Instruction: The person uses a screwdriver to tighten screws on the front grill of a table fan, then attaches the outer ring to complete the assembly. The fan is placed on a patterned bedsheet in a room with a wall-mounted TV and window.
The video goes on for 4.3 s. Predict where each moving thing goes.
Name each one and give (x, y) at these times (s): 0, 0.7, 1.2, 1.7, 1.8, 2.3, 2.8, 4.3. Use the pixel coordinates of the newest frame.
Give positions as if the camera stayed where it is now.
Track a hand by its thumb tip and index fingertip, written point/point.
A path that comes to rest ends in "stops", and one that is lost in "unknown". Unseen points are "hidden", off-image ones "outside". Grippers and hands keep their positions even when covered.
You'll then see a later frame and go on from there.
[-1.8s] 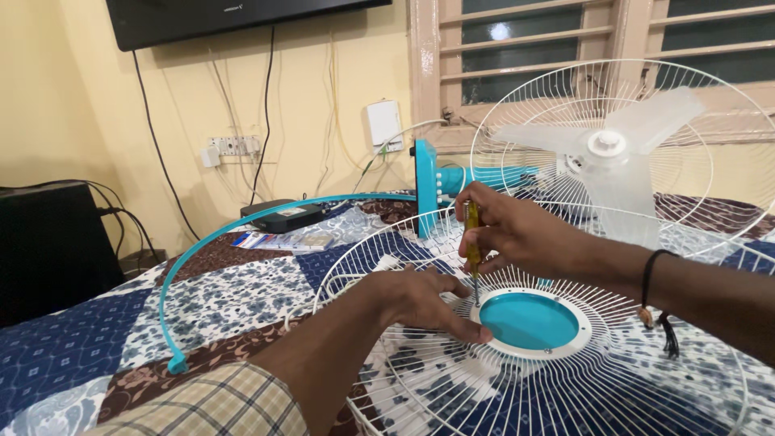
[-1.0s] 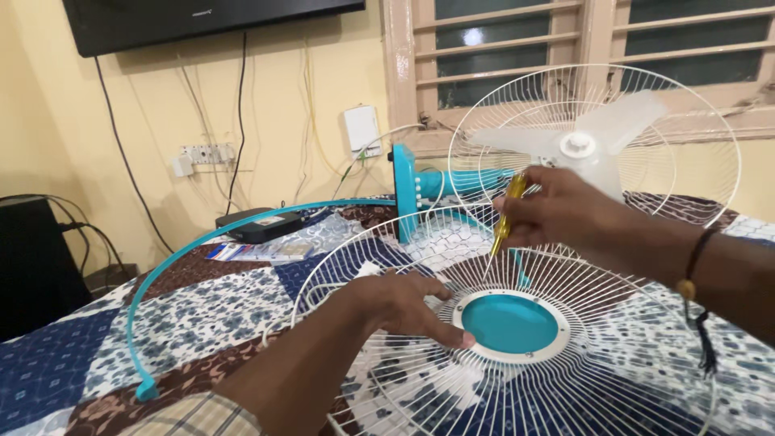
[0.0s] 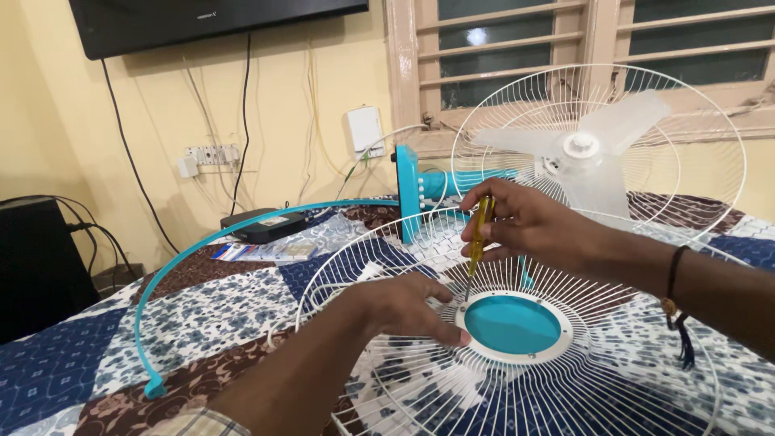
yellow screwdriver: (477, 243) (468, 258) (464, 257) (456, 259) (435, 253) (505, 222) (485, 215) (469, 254)
left hand: (460, 348)/(441, 303) (465, 351)/(442, 307) (461, 350)/(440, 306) (453, 348)/(436, 306) (468, 345)/(464, 304) (465, 344)/(444, 301) (472, 358)/(452, 304) (477, 351)/(449, 301)
right hand: (476, 224)/(463, 211) (461, 240)/(454, 234) (449, 248)/(450, 231) (438, 258)/(455, 235) (421, 267)/(428, 237) (492, 204)/(509, 185) (478, 200)/(467, 172) (457, 254)/(458, 228)

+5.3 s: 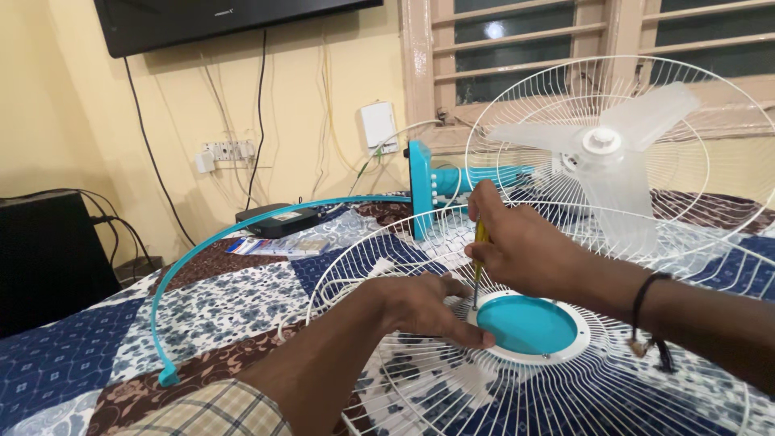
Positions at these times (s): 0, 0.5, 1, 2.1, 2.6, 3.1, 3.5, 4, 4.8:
yellow screwdriver: (480, 257) (511, 234) (496, 236) (478, 249) (473, 254) (467, 257) (479, 259) (728, 178) (705, 223)
white front grill with teal cap: (527, 325) (525, 328) (527, 325) (524, 324) (521, 325) (519, 324) (514, 323) (526, 329) (483, 271)
left hand: (488, 350)/(459, 298) (488, 352)/(462, 299) (495, 345)/(463, 295) (446, 325)/(454, 282) (442, 330)/(452, 288) (439, 331)/(456, 290) (435, 326)/(451, 288) (368, 243)/(352, 205) (292, 244)/(332, 268)
right hand: (464, 250)/(474, 213) (494, 221)/(511, 200) (487, 227)/(479, 188) (460, 244)/(458, 220) (458, 243)/(464, 221) (449, 250)/(458, 212) (465, 242)/(488, 219) (725, 157)/(738, 158) (759, 188)/(735, 237)

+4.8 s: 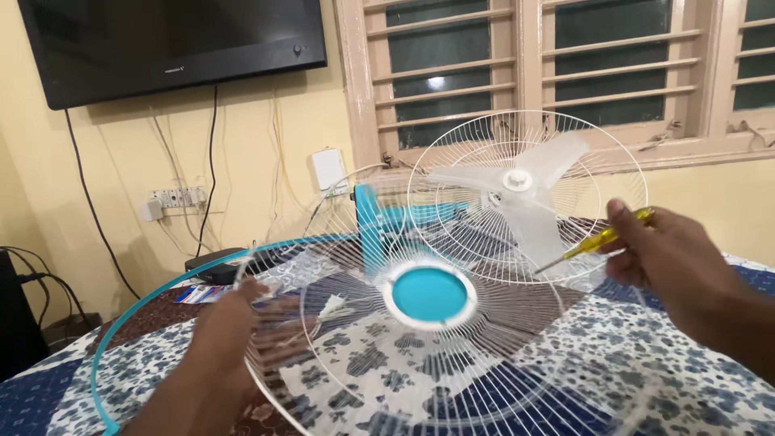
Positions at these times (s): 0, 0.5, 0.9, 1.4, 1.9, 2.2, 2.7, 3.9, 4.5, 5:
yellow screwdriver: (593, 242) (561, 303) (560, 338) (584, 348) stops
white front grill with teal cap: (429, 294) (363, 232) (420, 266) (425, 244) (477, 240) (525, 231) (564, 214) (615, 214) (596, 190) (595, 192)
teal table fan body with blades and rear grill: (489, 201) (489, 201) (489, 201) (489, 201) (489, 201) (489, 201) (495, 208) (494, 217) (499, 221) (501, 230)
left hand: (255, 283)/(294, 302) (200, 274)/(219, 291) (264, 294)/(281, 301) (275, 294)/(288, 297) (320, 262)/(335, 268) (376, 278)/(395, 278) (457, 270)/(463, 271) (480, 290)/(476, 290) (492, 318)/(486, 309) (479, 318)/(481, 327)
right hand: (625, 214)/(618, 251) (569, 315)/(590, 319) (581, 333)/(580, 324) (587, 312)/(629, 237) (639, 297)/(626, 319) (707, 301)/(682, 320) (756, 297)/(740, 298) (774, 307)/(758, 316) (738, 313)/(725, 315) (753, 314)/(745, 318)

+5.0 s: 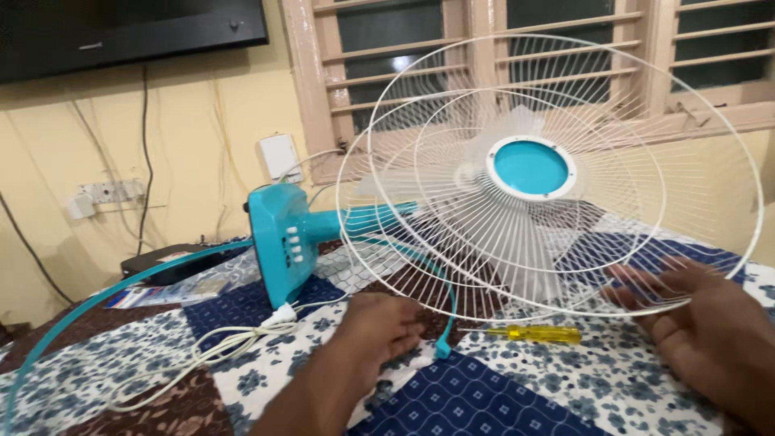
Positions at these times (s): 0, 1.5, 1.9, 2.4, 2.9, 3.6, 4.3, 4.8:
white front grill with teal cap: (530, 168) (440, 144) (408, 109) (489, 33) outside (514, 155) (502, 185) (484, 162)
left hand: (417, 300)/(420, 309) (294, 199)/(329, 207) (286, 134)/(304, 139) (347, 14)/outside outside (375, 283)/(338, 237) (319, 209)/(343, 241) (318, 167)/(336, 208)
right hand: (667, 280)/(661, 284) (595, 229)/(592, 224) (565, 187)/(595, 190) outside outside/(653, 5) (673, 129)/(591, 165) (675, 208)/(625, 245) (600, 194)/(615, 147)

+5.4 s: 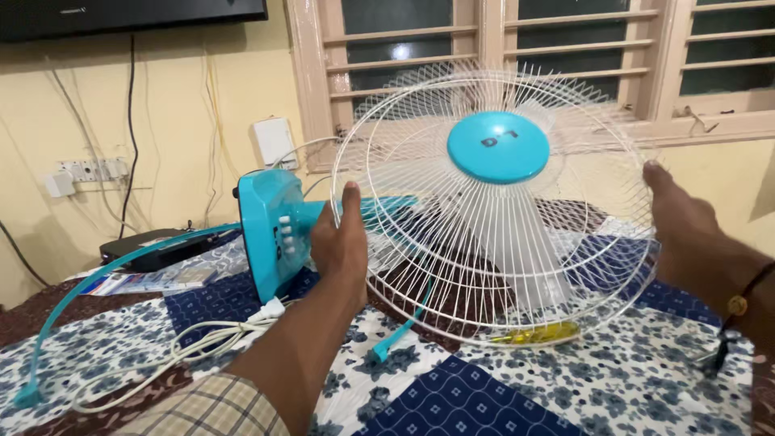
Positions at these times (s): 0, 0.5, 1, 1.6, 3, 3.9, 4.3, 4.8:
teal plastic outer ring: (133, 254) (133, 254) (133, 254) (133, 254) (133, 254) (396, 321) (334, 306) (339, 337)
left hand: (352, 186)/(332, 204) (344, 190)/(335, 202) (337, 204)/(338, 223) (359, 178)/(329, 196) (321, 279)/(326, 276) (386, 340)/(380, 335) (293, 327)/(289, 320) (312, 355)/(312, 346)
right hand: (652, 166)/(663, 205) (641, 175)/(630, 204) (660, 190)/(637, 218) (645, 165)/(639, 197) (467, 245)/(473, 224) (444, 307)/(437, 310) (429, 315)/(425, 316) (391, 320)/(389, 308)

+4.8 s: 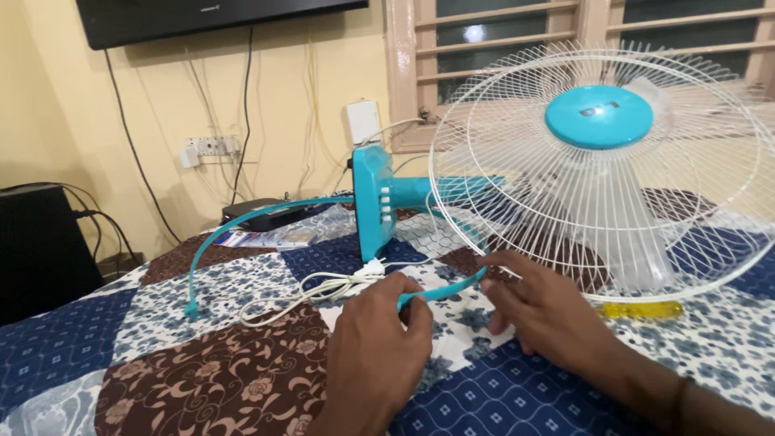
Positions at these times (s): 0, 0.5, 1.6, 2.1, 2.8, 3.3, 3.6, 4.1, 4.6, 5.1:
teal plastic outer ring: (446, 291) (467, 316) (407, 311) (385, 299) (366, 274) (346, 328) (361, 325) (338, 305) (345, 313) (337, 306)
left hand: (421, 304)/(418, 298) (420, 271)/(415, 280) (353, 284)/(344, 316) (345, 275)/(341, 291) (259, 235)/(256, 256) (242, 286)/(195, 303) (233, 291)/(212, 304) (190, 243)/(188, 248) (216, 267)/(201, 271) (194, 254)/(190, 255)
right hand: (487, 285)/(483, 276) (477, 278)/(487, 312) (445, 286)/(446, 282) (429, 299)/(440, 297) (437, 293)/(441, 280) (367, 353)/(388, 338) (417, 321)/(422, 299) (427, 318)/(429, 309) (395, 331)/(401, 306) (413, 321)/(425, 318)

